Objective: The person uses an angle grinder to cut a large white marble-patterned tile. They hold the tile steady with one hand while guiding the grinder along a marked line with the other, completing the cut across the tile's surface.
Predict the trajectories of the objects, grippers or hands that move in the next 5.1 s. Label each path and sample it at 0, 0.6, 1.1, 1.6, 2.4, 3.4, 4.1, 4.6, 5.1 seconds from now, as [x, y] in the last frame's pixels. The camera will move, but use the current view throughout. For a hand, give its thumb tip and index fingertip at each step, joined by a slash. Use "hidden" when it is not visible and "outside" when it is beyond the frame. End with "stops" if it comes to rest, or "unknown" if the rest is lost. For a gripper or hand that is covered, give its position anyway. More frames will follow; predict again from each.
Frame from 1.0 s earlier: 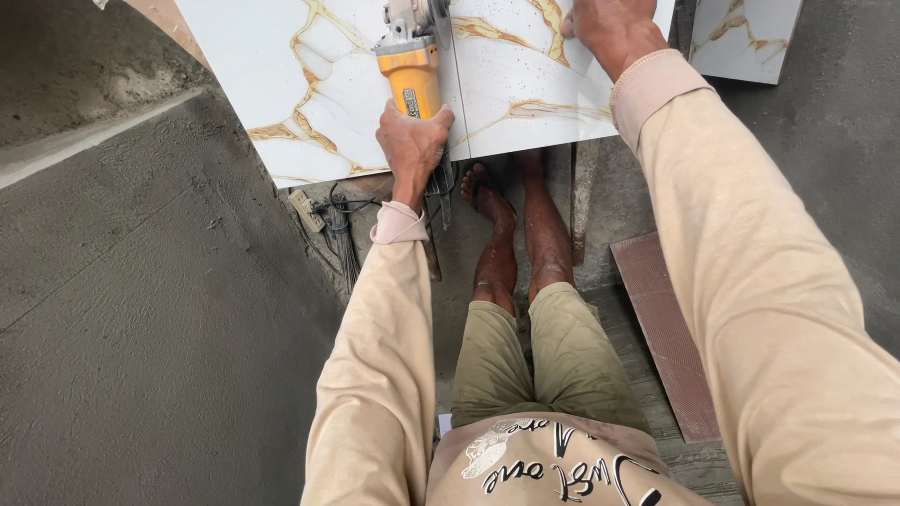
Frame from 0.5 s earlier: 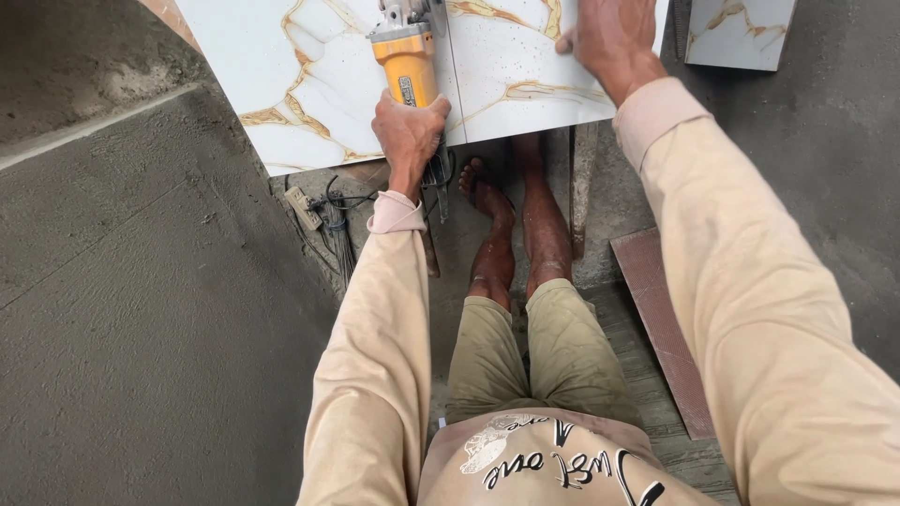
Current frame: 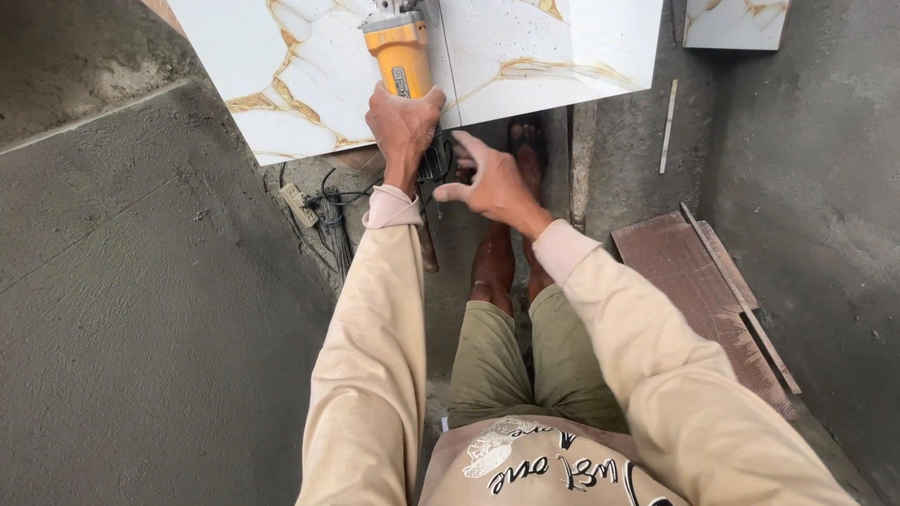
yellow angle grinder: [402, 58] [404, 69] [409, 88] [414, 107] [418, 128] [424, 150] [426, 161] [428, 170] [431, 180]
left hand: [434, 92]/[410, 101] [435, 102]/[412, 109] [443, 122]/[419, 127] [446, 140]/[421, 142] [450, 159]/[428, 160] [454, 180]/[431, 181] [457, 189]/[432, 189] [460, 199]/[435, 199] [463, 205]/[439, 210]
right hand: [435, 192]/[458, 127] [413, 176]/[421, 150] [416, 194]/[423, 167] [418, 206]/[429, 180] [420, 225]/[431, 197] [424, 243]/[434, 217] [423, 251]/[436, 228] [428, 260]/[441, 240] [435, 268]/[446, 249]

